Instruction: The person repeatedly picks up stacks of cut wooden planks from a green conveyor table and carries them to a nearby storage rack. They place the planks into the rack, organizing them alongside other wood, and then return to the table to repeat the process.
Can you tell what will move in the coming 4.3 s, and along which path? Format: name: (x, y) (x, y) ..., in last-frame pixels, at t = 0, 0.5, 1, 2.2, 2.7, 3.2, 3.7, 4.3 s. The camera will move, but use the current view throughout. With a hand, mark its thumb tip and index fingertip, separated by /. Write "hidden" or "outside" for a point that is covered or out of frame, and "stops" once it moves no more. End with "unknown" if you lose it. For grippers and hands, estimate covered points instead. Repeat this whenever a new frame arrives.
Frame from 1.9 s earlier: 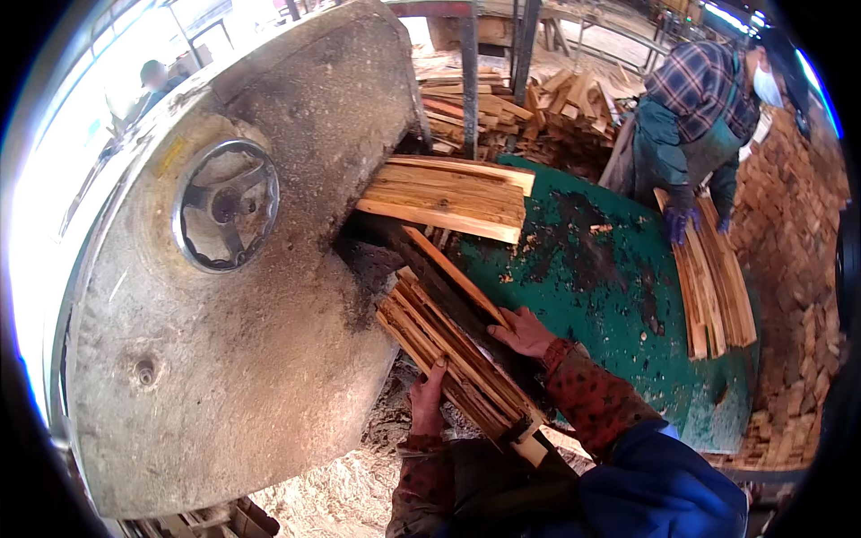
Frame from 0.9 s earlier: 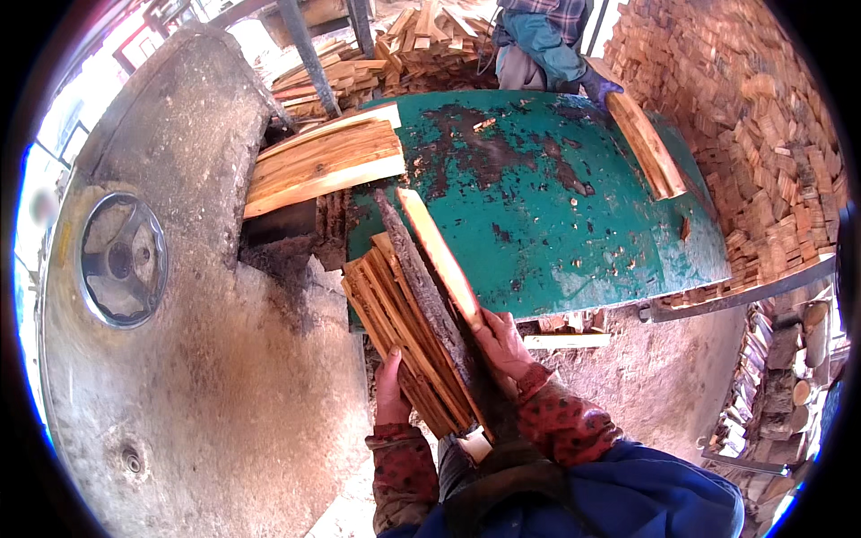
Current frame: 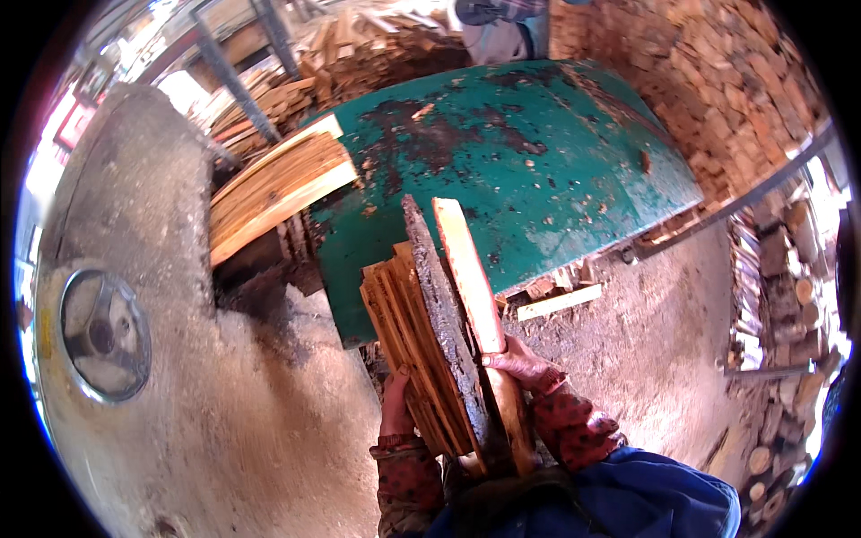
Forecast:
bundle of wooden planks and bark offcuts: (444, 343) (503, 325) (621, 312) (737, 296) (755, 286) (769, 281) (777, 297) (779, 304)
left hand: (400, 367)/(414, 360) (439, 341)/(461, 334) (568, 307)/(571, 310) (723, 274)/(715, 282) (744, 262)/(737, 268) (764, 264)/(759, 270) (777, 278)/(770, 285) (781, 288)/(775, 295)
right hand: (483, 361)/(474, 341) (530, 364)/(535, 324) (638, 355)/(634, 325) (748, 313)/(741, 313) (767, 296)/(759, 298) (775, 291)/(769, 297) (779, 305)/(773, 309) (780, 312)/(774, 317)

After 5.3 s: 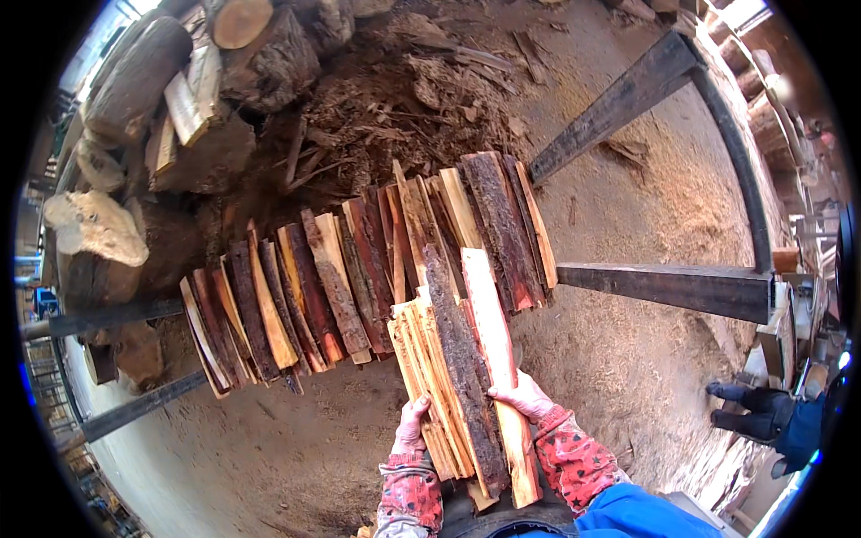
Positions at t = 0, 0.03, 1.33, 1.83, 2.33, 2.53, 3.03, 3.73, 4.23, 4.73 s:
bundle of wooden planks and bark offcuts: (461, 381) (461, 379) (453, 238) (456, 236) (453, 244) (453, 245) (453, 245) (454, 248) (454, 250) (449, 244)
left hand: (423, 396)/(434, 389) (424, 395)/(433, 387) (438, 258)/(410, 246) (454, 256)/(448, 233) (446, 262)/(432, 252) (442, 266)/(430, 255) (460, 259)/(447, 248) (433, 295)/(420, 300) (419, 303)/(407, 305) (425, 319)/(406, 321)
right hand: (488, 390)/(492, 370) (488, 388)/(491, 368) (471, 284)/(479, 265) (470, 295)/(480, 280) (473, 288)/(477, 274) (473, 268)/(485, 260) (482, 250)/(486, 244) (475, 266)/(485, 244) (475, 268)/(485, 246) (473, 273)/(486, 246)

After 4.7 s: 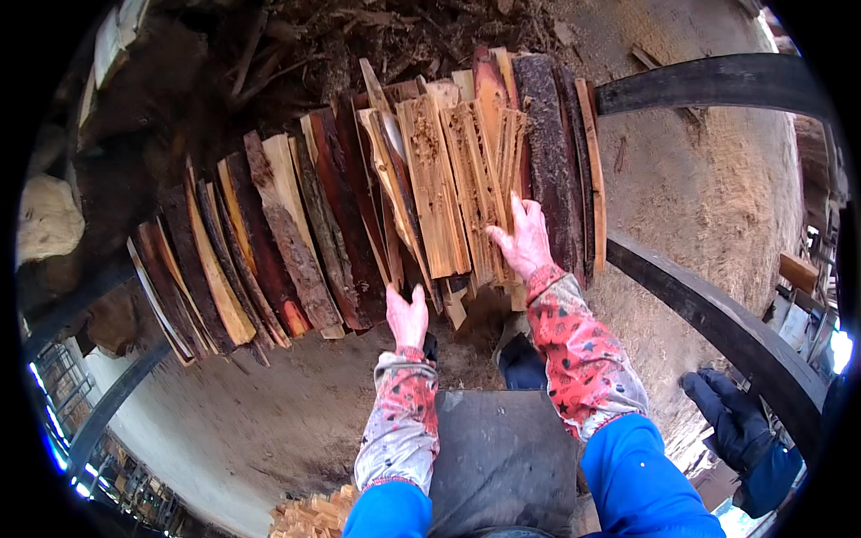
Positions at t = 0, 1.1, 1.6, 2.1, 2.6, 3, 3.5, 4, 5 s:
bundle of wooden planks and bark offcuts: (460, 178) (482, 166) (482, 166) (482, 166) (482, 166) (482, 166) hidden hidden hidden
left hand: (419, 286)/(393, 282) (402, 430)/(374, 430) (420, 430)/(378, 423) (416, 404)/(380, 395) (472, 364)/(460, 348) (580, 386)/(569, 372) (568, 425)/(559, 414) (627, 395)/(622, 387) (620, 464)/(622, 462)
right hand: (494, 231)/(518, 194) (463, 434)/(473, 410) (548, 443)/(552, 427) (489, 471)/(491, 462) (506, 464)/(501, 458) (512, 472)/(506, 465) (517, 493)/(510, 486) (551, 499)/(541, 493) outside

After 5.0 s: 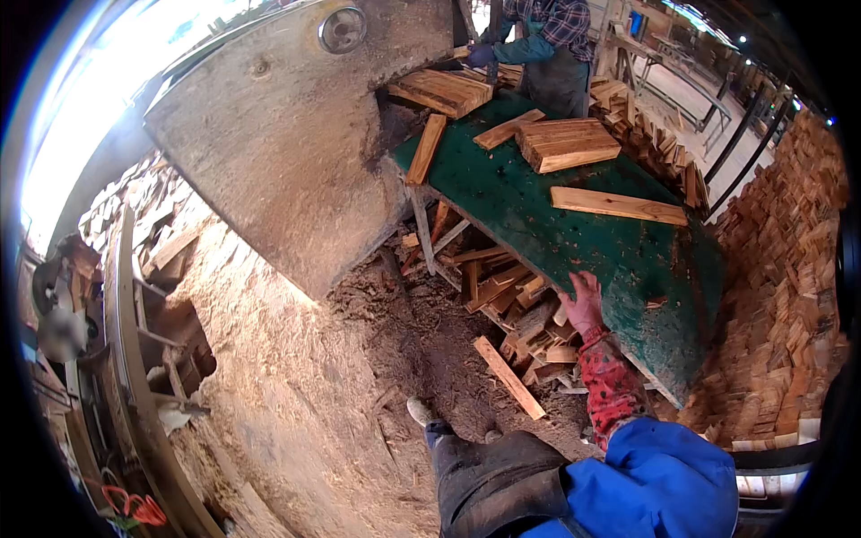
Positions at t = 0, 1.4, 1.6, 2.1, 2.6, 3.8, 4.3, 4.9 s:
long golden wooden plank: (426, 148) (426, 148) (426, 148) (421, 146) (422, 143) (408, 145) (406, 157) (405, 149)
thin wooden plank: (509, 129) (509, 129) (509, 129) (513, 133) (457, 158) (421, 160) stops
bark-edged wooden slab: (422, 100) (422, 100) (422, 100) (422, 100) (422, 100) (422, 100) (422, 100) (433, 130)
left hand: (436, 503)/(438, 511) (395, 199)/(394, 202) (409, 193)/(404, 197) (421, 202)/(419, 201) (421, 204)/(421, 208) (428, 181)/(424, 188) (424, 178)/(423, 181) (423, 173)/(421, 178)
right hand: (563, 297)/(572, 276) (495, 223)/(505, 211) (483, 175)/(494, 163) (488, 168)/(512, 154) (439, 219)/(460, 195) (428, 224)/(436, 194) (428, 148)/(434, 130) (468, 160)/(470, 153)

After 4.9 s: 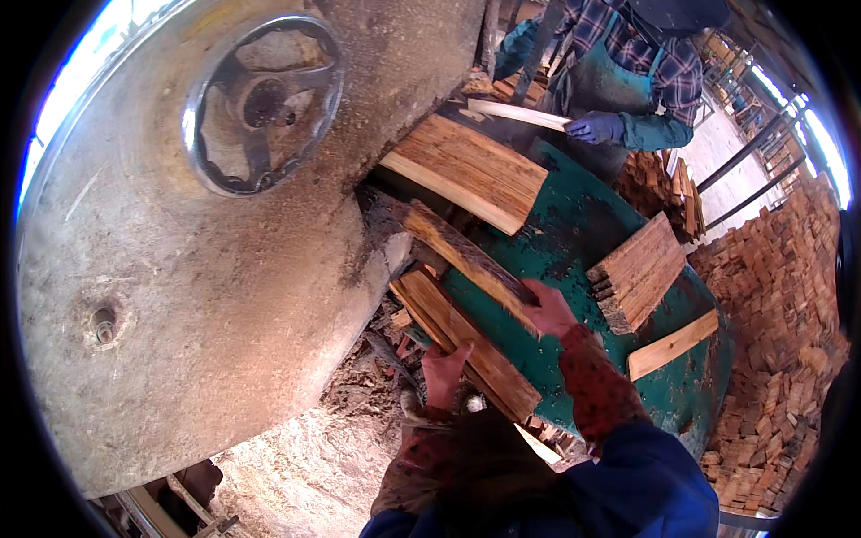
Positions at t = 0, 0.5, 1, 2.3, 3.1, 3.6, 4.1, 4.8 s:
thin wooden plank: (474, 339) (469, 357) (475, 357) (459, 351) stops
bark-edged wooden slab: (476, 266) (472, 340) (479, 345) (468, 338) stops
left hand: (468, 341)/(460, 338) (447, 340)/(446, 340) (459, 336)/(447, 335) stops
right hand: (525, 304)/(521, 284) (513, 368)/(512, 354) (501, 408)/(510, 381) (505, 405)/(512, 380) stops

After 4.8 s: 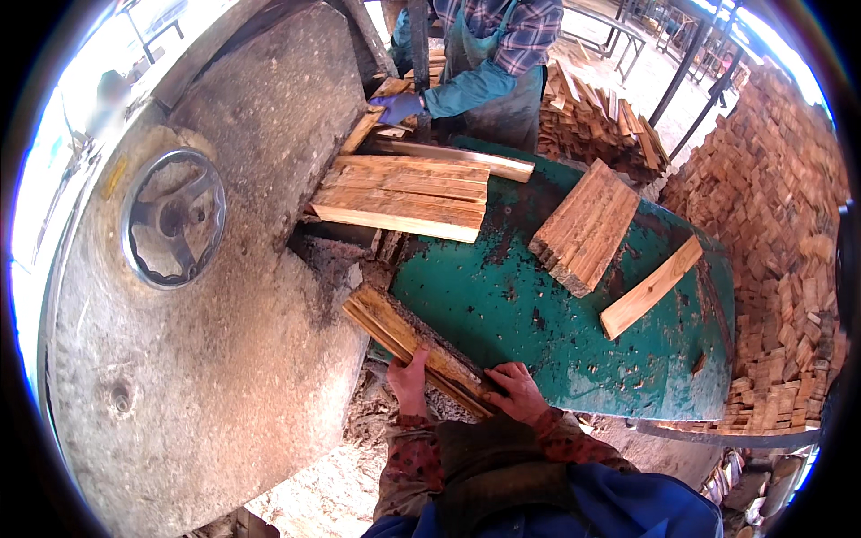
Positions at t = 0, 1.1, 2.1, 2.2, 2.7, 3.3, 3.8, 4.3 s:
long golden wooden plank: (414, 362) (416, 365) (414, 366) (420, 369) (421, 384) (432, 397) (433, 401) (424, 397)
thin wooden plank: (418, 356) (420, 359) (417, 361) (424, 363) (425, 379) (435, 392) (435, 396) (427, 393)
bark-edged wooden slab: (425, 342) (426, 344) (426, 347) (430, 350) (430, 368) (439, 378) hidden hidden
dark rough bark strip: hidden hidden (503, 215) (503, 215) (506, 379) (531, 370) (447, 372) (447, 380)
left hand: (423, 344)/(413, 349) (423, 344)/(414, 344) (421, 350)/(413, 349) (427, 352)/(419, 350) (442, 376)/(419, 372) (452, 386)/(435, 377) (442, 394)/(449, 387) (461, 401)/(457, 391)
right hand: (488, 396)/(489, 372) (490, 397)/(490, 371) (495, 403)/(493, 376) (510, 423)/(508, 400) (532, 393)/(531, 384) (535, 385)/(537, 369) (470, 386)/(457, 362) (469, 390)/(467, 370)

